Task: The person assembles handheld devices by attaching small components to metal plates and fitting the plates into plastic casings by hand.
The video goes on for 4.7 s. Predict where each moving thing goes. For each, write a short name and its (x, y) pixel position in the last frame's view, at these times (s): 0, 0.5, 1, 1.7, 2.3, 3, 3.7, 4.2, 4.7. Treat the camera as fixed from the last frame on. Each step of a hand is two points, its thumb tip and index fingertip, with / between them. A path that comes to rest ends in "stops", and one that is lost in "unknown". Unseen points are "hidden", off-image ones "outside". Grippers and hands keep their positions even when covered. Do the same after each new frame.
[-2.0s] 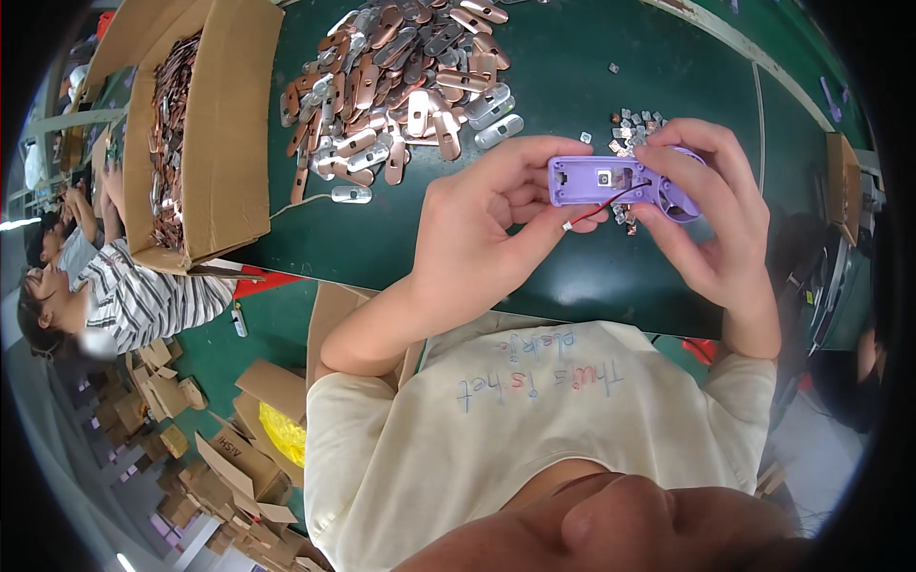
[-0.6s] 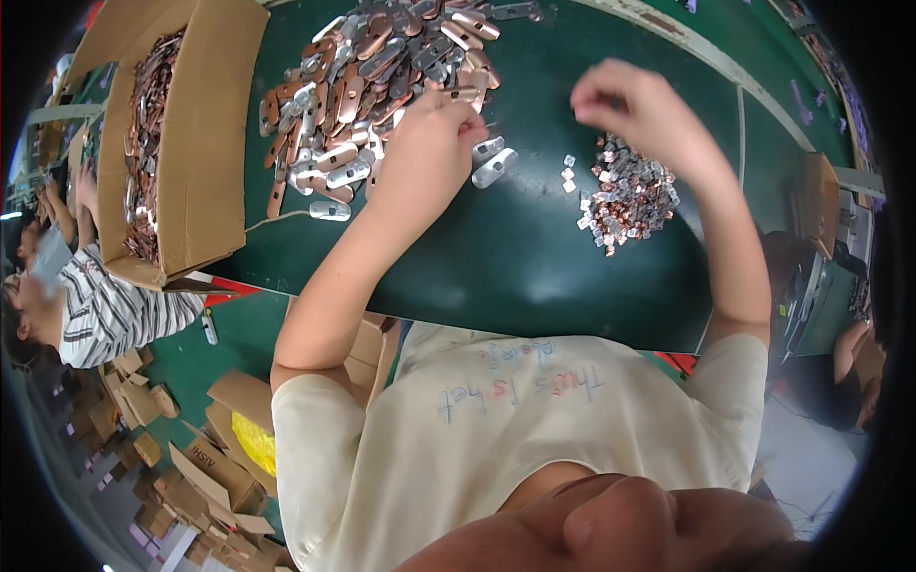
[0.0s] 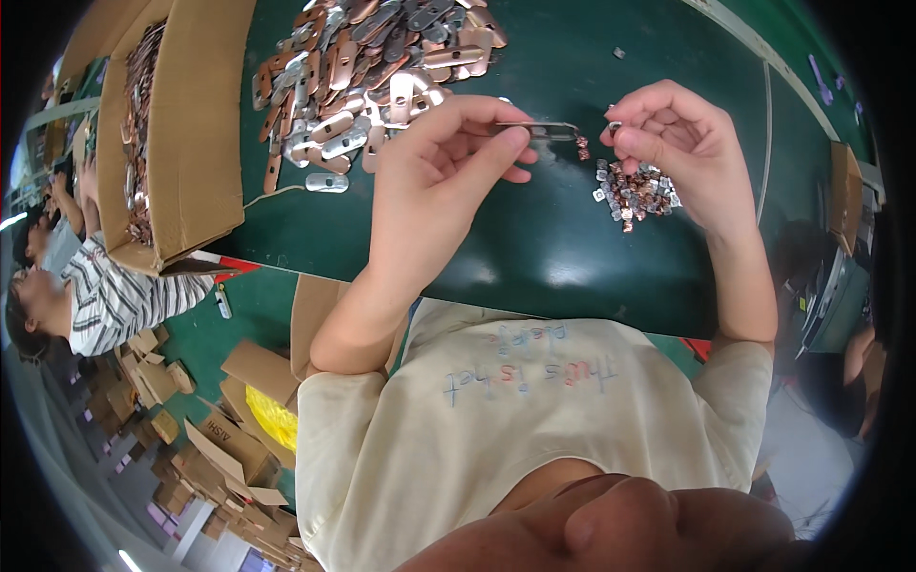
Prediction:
purple plastic casing: hidden hidden outside (663, 88) (612, 178) (592, 167) hidden hidden hidden
oval metal plate: (537, 130) (586, 160) (547, 130) (542, 113) (590, 173) hidden hidden hidden hidden
oval metal plate: hidden hidden hidden hidden hidden hidden (487, 111) (555, 144) (608, 155)
small square metallic button: (613, 126) (605, 157) (558, 128) (556, 111) (603, 171) hidden hidden hidden hidden
small square metallic button: hidden hidden hidden hidden hidden hidden hidden (611, 153) (629, 162)
left hand: (516, 135)/(519, 112) (575, 178)/(574, 140) (541, 155)/(532, 113) (529, 137)/(523, 91) (554, 201)/(558, 141) (535, 161)/(509, 139) (482, 112)/(476, 96) (541, 152)/(535, 125) (598, 175)/(607, 127)
right hand: (619, 138)/(608, 112) (614, 173)/(615, 141) outside (653, 132)/(683, 35) (602, 203)/(650, 137) (582, 170)/(599, 132) (585, 132)/(588, 119) (627, 164)/(623, 143) (653, 199)/(654, 176)

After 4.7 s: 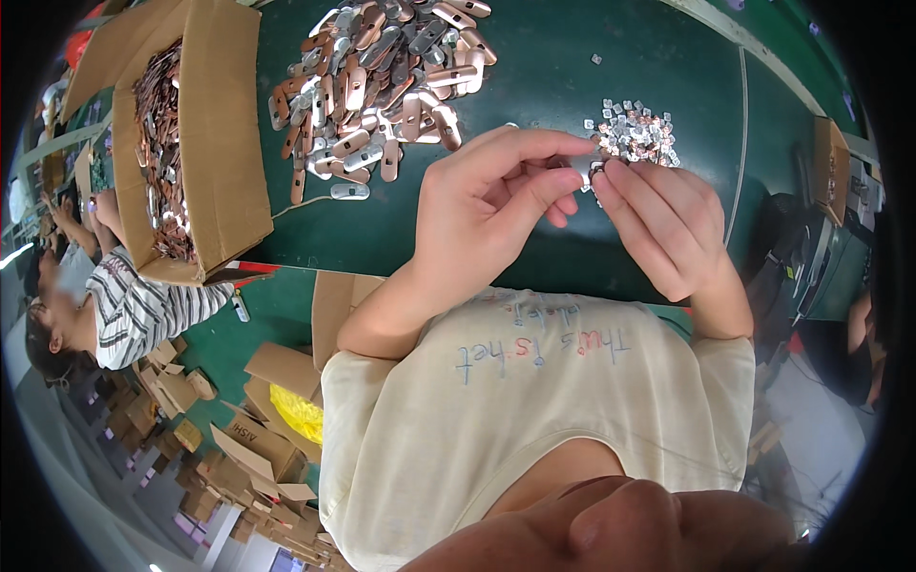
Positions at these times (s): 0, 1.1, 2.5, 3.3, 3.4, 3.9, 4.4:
oval metal plate: (578, 163) (562, 125) hidden hidden hidden hidden hidden
oval metal plate: hidden hidden (506, 136) (530, 119) (529, 111) (557, 127) (571, 133)
small square metallic button: hidden hidden hidden hidden (599, 119) (610, 151) (588, 137)
left hand: (570, 180)/(577, 141) (545, 140)/(544, 99) (510, 143)/(494, 119) (518, 126)/(518, 104) (517, 125)/(515, 101) (548, 146)/(539, 114) (563, 151)/(550, 121)
right hand: (619, 192)/(615, 177) (626, 159)/(635, 101) outside (597, 123)/(589, 107) (611, 129)/(592, 104) (626, 158)/(616, 125) (606, 152)/(608, 134)

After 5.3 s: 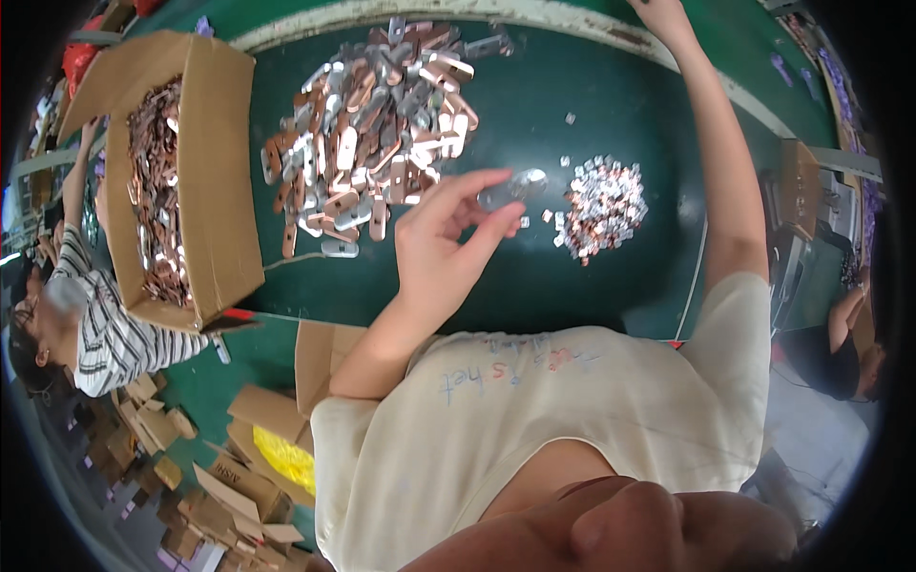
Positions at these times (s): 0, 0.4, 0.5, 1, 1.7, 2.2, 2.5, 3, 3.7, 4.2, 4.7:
purple plastic casing: hidden hidden hidden (632, 124) (573, 247) (570, 241) (568, 226) (539, 218) (558, 254) (562, 231) hidden
oval metal plate: (512, 190) (513, 184) (511, 181) (525, 197) (556, 240) hidden hidden hidden hidden hidden hidden
left hand: (513, 212)/(504, 177) (515, 208)/(510, 166) (508, 203)/(503, 160) (518, 219)/(518, 179) (535, 267)/(544, 214) (538, 244)/(543, 214) (523, 226)/(511, 208) (504, 220)/(493, 209) (522, 250)/(512, 233) (526, 233)/(509, 206) (482, 193)/(465, 162)
right hand: outside outside outside (638, 142)/(600, 116) (572, 272)/(569, 214) (568, 249)/(582, 205) (563, 239)/(573, 205) (537, 223)/(549, 197) (547, 257)/(565, 228) (564, 238)/(566, 209) (569, 4)/(581, 19)

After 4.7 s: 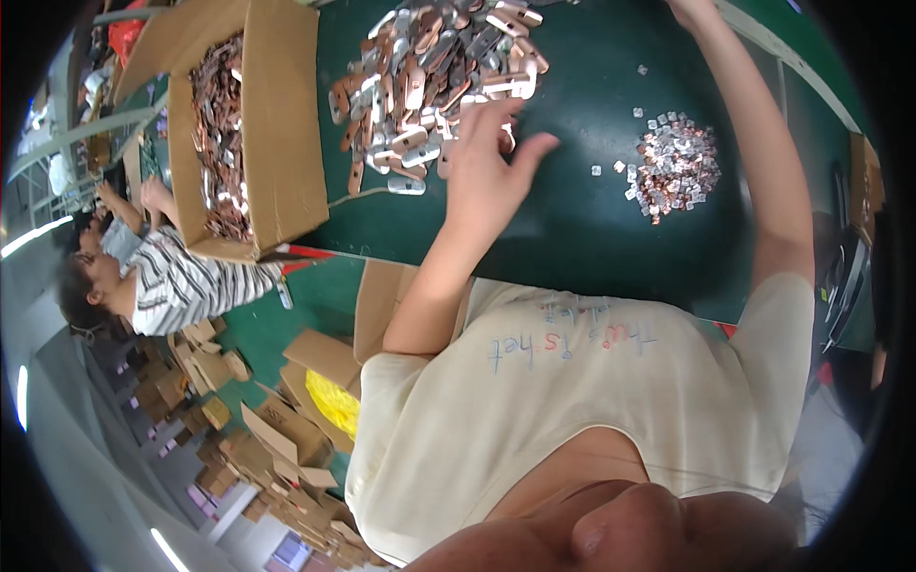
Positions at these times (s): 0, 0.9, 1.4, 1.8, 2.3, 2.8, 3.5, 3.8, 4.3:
purple plastic casing: hidden hidden hidden hidden outside (683, 73) (668, 151) (636, 167) (628, 182)
oval metal plate: hidden (563, 126) (594, 168) (586, 141) (577, 143) (581, 128) (600, 147) (625, 164) hidden
small square metallic button: hidden (626, 118) (609, 162) (594, 140) (585, 143) (589, 128) (606, 146) hidden hidden
left hand: (536, 139)/(517, 108) (554, 142)/(551, 112) (593, 182)/(594, 148) (584, 158)/(585, 123) (573, 159)/(576, 132) (575, 152)/(575, 115) (593, 163)/(595, 130) (599, 178)/(605, 141) (602, 184)/(606, 159)
right hand: outside (633, 127)/(620, 114) (631, 171)/(626, 151) (620, 128)/(609, 97) outside (686, 100)/(728, 74) (672, 176)/(684, 134) (646, 188)/(654, 151) (636, 196)/(643, 163)

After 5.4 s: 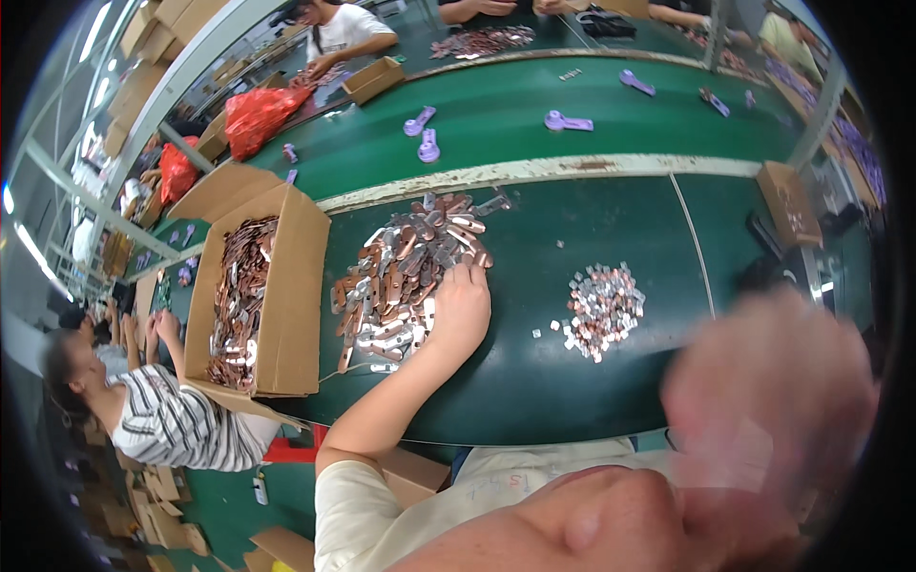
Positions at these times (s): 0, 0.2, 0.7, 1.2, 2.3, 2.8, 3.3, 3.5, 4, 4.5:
oval metal plate: hidden hidden hidden (499, 284) (496, 301) (533, 306) (531, 285) (540, 282) (504, 281) (545, 295)
small square metallic button: hidden hidden hidden hidden hidden hidden (581, 275) (572, 279) (556, 303) (557, 290)
left hand: (475, 287)/(474, 268) (479, 281)/(476, 260) (490, 272)/(488, 265) (491, 289)/(486, 287) (486, 302)/(486, 290) (525, 309)/(520, 298) (527, 297)/(523, 269) (535, 300)/(527, 267) (507, 276)/(504, 265) (540, 300)/(547, 286)
right hand: (618, 306)/(625, 320) (777, 395)/(790, 420) unknown

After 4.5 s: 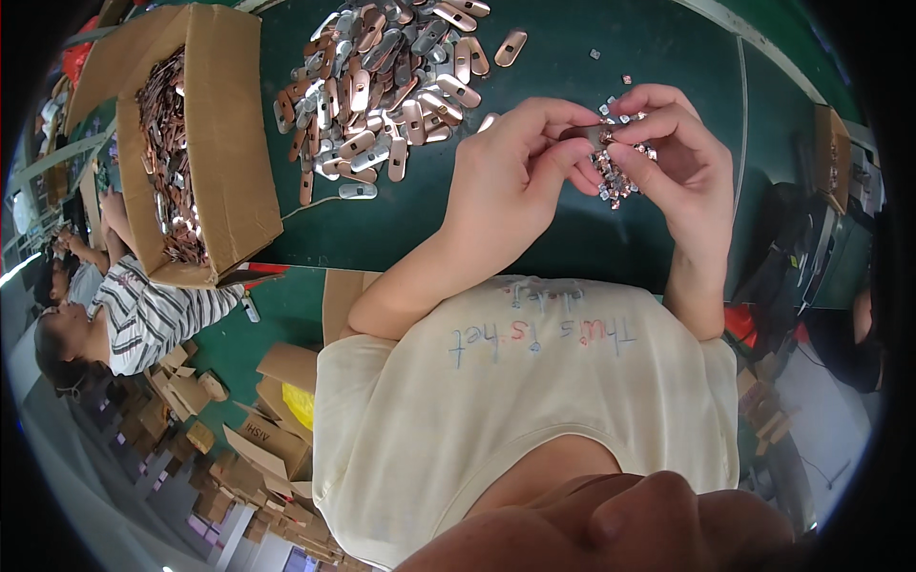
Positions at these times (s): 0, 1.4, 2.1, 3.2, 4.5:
purple plastic casing: hidden hidden outside (639, 17) (597, 162)
oval metal plate: (587, 137) (554, 117) (544, 105) (535, 122) (574, 161)
small square metallic button: (605, 136) (560, 117) (550, 103) (546, 119) hidden
left hand: (578, 141)/(589, 122) (556, 126)/(550, 103) (547, 117)/(541, 92) (525, 145)/(520, 106) (560, 160)/(551, 142)

